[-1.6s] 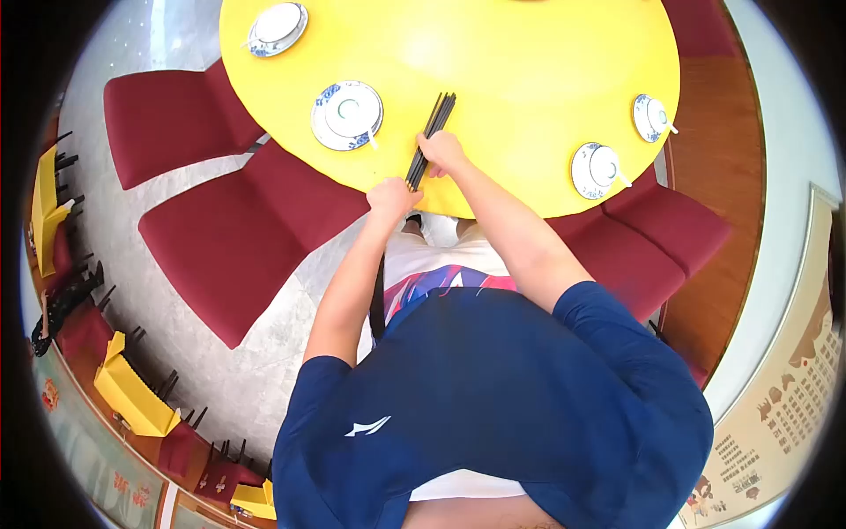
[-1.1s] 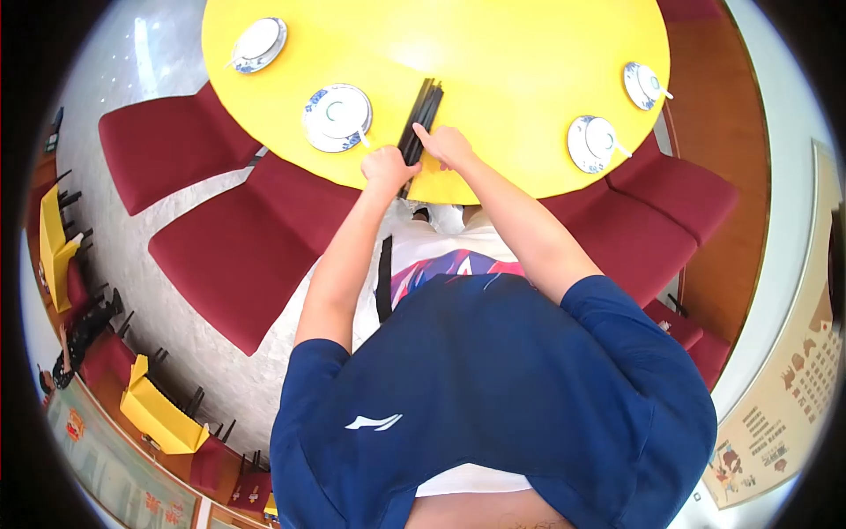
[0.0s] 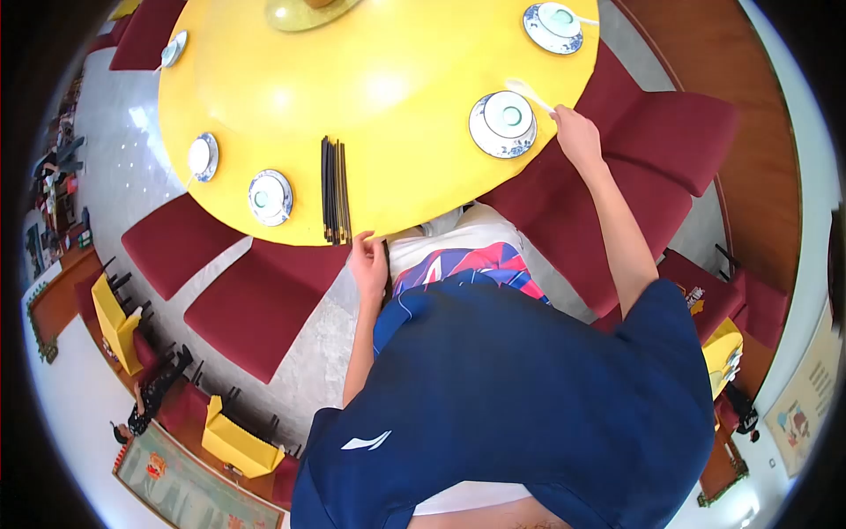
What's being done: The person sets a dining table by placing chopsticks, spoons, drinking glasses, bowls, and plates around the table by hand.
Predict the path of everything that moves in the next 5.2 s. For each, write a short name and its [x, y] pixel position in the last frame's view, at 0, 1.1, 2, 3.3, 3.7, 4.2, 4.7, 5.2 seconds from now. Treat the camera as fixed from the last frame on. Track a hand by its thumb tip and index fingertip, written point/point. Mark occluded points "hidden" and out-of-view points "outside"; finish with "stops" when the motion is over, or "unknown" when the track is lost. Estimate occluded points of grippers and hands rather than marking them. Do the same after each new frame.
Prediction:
white ceramic spoon: [531, 97] [259, 299] [282, 280] [196, 280] [221, 272] hidden hidden hidden
white ceramic spoon: hidden [279, 207] [301, 263] [222, 272] [240, 259] hidden hidden hidden
white ceramic spoon: hidden hidden hidden [177, 190] [179, 262] [314, 310] [350, 276] [386, 251]
left hand: [376, 241]/[371, 235] [250, 277]/[258, 272] [276, 238]/[285, 248] [204, 253]/[208, 257] [218, 244]/[227, 245] [314, 250]/[328, 262] [371, 230]/[370, 243] [371, 221]/[381, 229]
right hand: [554, 116]/[559, 119] [268, 222]/[287, 221] [311, 298]/[322, 302] [185, 183]/[190, 187] [208, 265]/[212, 277] [330, 317]/[328, 328] [398, 287]/[406, 301] [591, 68]/[600, 57]

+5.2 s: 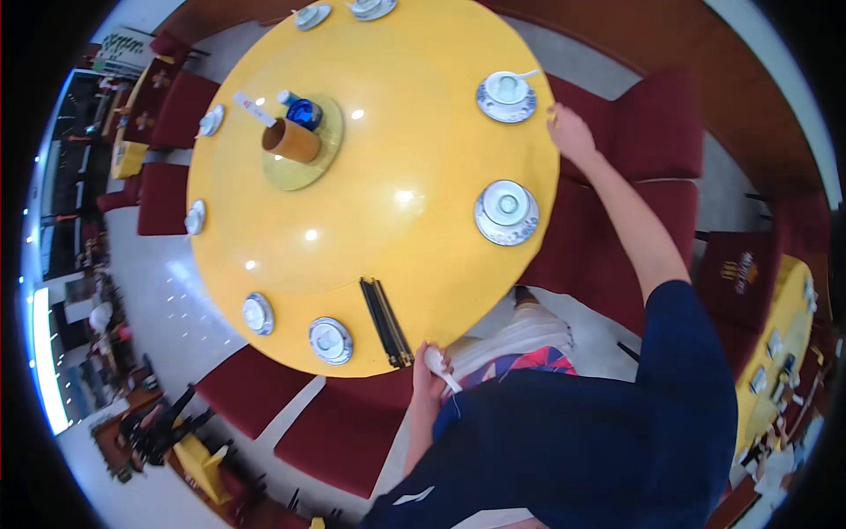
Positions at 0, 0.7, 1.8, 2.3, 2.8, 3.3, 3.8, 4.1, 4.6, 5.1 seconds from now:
white ceramic spoon: [526, 75] [518, 68] [466, 270] [421, 287] [386, 297] [390, 305] stops
left hand: [424, 345]/[434, 348] [411, 345]/[421, 348] [440, 266]/[450, 263] [415, 277]/[413, 276] [382, 294]/[370, 286] [379, 312]/[354, 307] [457, 477]/[460, 479] [411, 476]/[413, 472] [392, 502]/[395, 498] [295, 491]/[298, 489]
right hand: [550, 125]/[552, 109] [541, 79]/[546, 81] [488, 267]/[505, 258] [435, 301]/[447, 301] [393, 322]/[406, 319] [418, 331]/[438, 324] [575, 377]/[575, 387] [526, 410]/[529, 415] [325, 466]/[331, 465] [275, 436]/[280, 431]

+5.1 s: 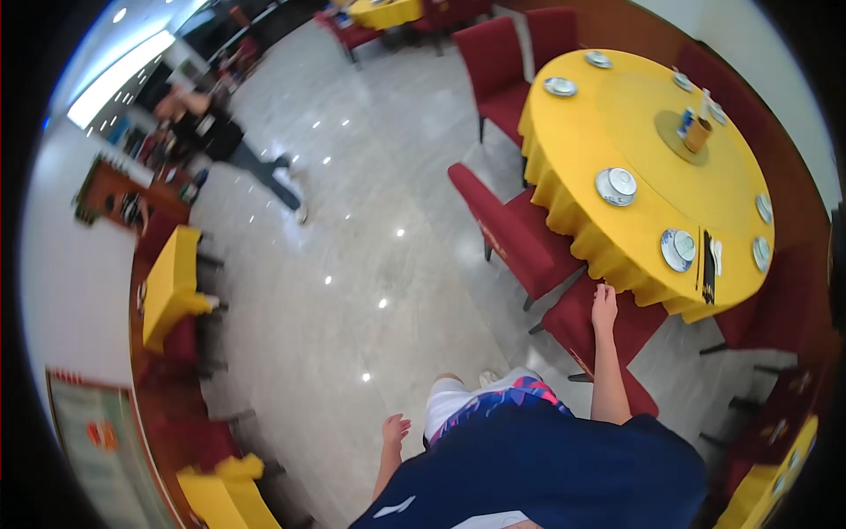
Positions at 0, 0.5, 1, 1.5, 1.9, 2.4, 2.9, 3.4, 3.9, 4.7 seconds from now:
white ceramic spoon: hidden [550, 85] [550, 85] [553, 85] [502, 27] [446, 1] outside outside outside [619, 13]
white ceramic spoon: hidden hidden hidden hidden hidden hidden [588, 54] [588, 54] [591, 54] [615, 9]
left hand: [400, 415]/[402, 414] [360, 260]/[364, 264] [367, 143]/[370, 147] [360, 95]/[361, 102] [390, 52]/[395, 57] outside outside outside outside [628, 17]/[627, 19]
right hand: [601, 285]/[599, 288] [552, 213]/[555, 215] [507, 92]/[509, 99] [551, 83]/[545, 90] [493, 30]/[488, 33] [448, 4]/[442, 6] outside outside [589, 49]/[589, 54] [609, 4]/[608, 4]

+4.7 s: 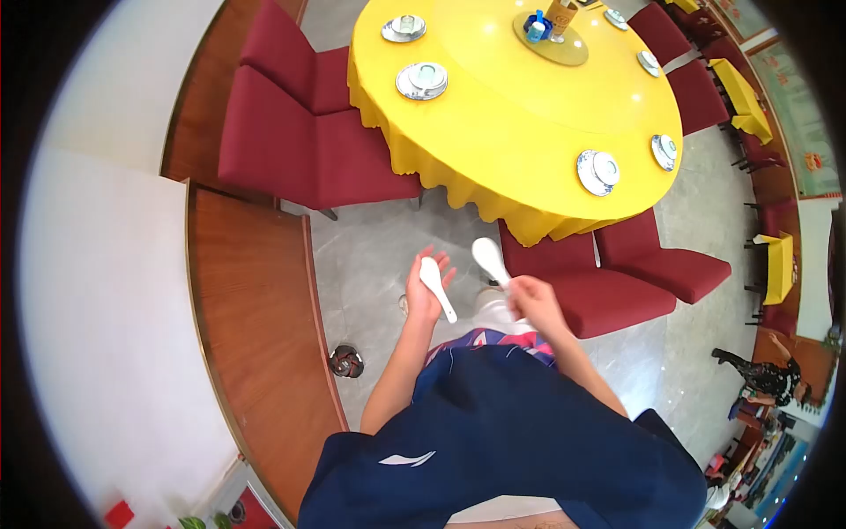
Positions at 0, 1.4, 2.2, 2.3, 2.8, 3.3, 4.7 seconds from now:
white ceramic spoon: [436, 286] [365, 56] [342, 25] [330, 27] [336, 30] hidden hidden
white ceramic spoon: [493, 264] [366, 82] [346, 51] [333, 52] [340, 56] hidden hidden
white ceramic spoon: [424, 90] [424, 32] [341, 14] [330, 14] [336, 17] hidden hidden
white ceramic spoon: hidden hidden [407, 19] [408, 22] [399, 18] [380, 67] [500, 325]
left hand: [415, 256]/[430, 249] [383, 59]/[385, 67] [353, 32]/[356, 35] [338, 33]/[344, 36] [347, 36]/[350, 39] [379, 58]/[391, 67] [515, 291]/[516, 304]
right hand: [512, 282]/[507, 292] [417, 76]/[410, 87] [398, 26]/[405, 38] [405, 24]/[413, 34] [401, 31]/[395, 44] [373, 77]/[366, 89] [484, 338]/[482, 334]

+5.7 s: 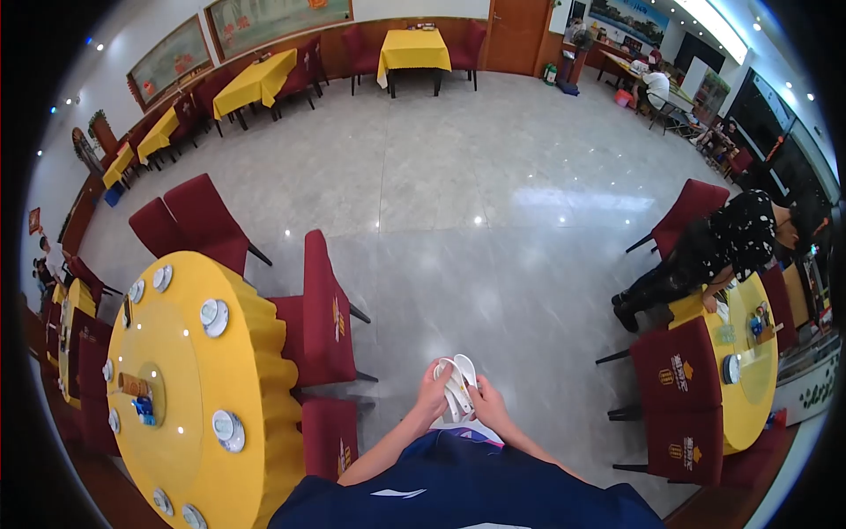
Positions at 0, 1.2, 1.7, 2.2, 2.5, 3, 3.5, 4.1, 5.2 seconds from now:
white ceramic spoon: [468, 373] [356, 140] [300, 131] [248, 135] [215, 134] [184, 156] [149, 180] [116, 225] [109, 312]
left hand: [449, 365]/[452, 362] [350, 139]/[349, 139] [290, 130]/[293, 130] [236, 141]/[241, 140] [204, 148]/[207, 149] [175, 161]/[177, 161] [143, 184]/[144, 186] [111, 231]/[112, 234] [105, 316]/[105, 316]
right hand: [471, 387]/[467, 380] [362, 138]/[360, 146] [303, 127]/[307, 131] [250, 129]/[254, 133] [218, 130]/[221, 131] [186, 151]/[188, 152] [147, 177]/[151, 179] [115, 221]/[118, 223] [107, 305]/[109, 309]

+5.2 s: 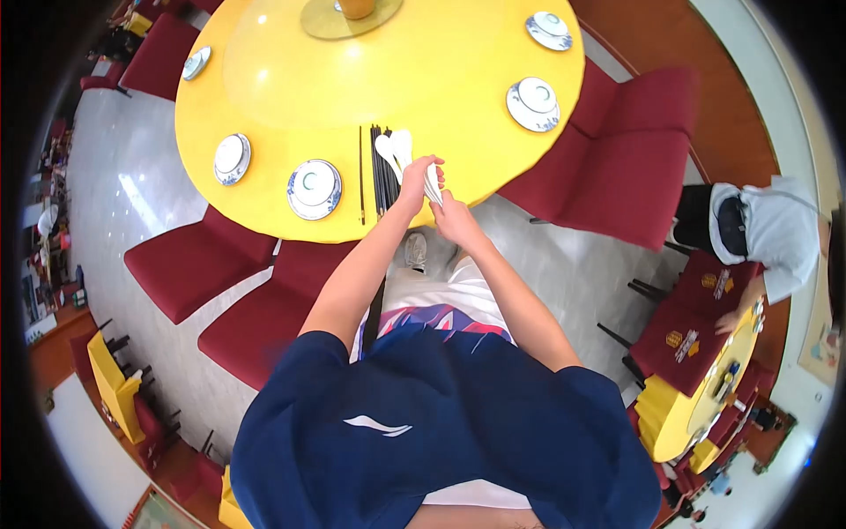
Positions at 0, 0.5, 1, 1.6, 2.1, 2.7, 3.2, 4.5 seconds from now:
white ceramic spoon: [434, 183] [415, 145] [410, 145] [423, 142] [423, 142] [423, 142] [423, 142] hidden
small clear drinking glass: [537, 95] [537, 95] [537, 95] [537, 95] [534, 86] [428, 110] stops
small clear drinking glass: [312, 184] [312, 184] [312, 184] [312, 184] [312, 184] [312, 184] [310, 177] [461, 77]
left hand: [433, 156]/[440, 163] [386, 149]/[376, 147] [391, 143]/[388, 140] [370, 155]/[369, 151] [449, 151]/[448, 129] [406, 139]/[400, 123] [319, 175]/[310, 160] [479, 108]/[463, 99]
right hand: [431, 203]/[439, 200] [420, 156]/[427, 157] [407, 154]/[424, 152] [533, 106]/[544, 84] [530, 82]/[531, 68] [422, 112]/[425, 94] [481, 144]/[490, 122] [554, 24]/[548, 14]

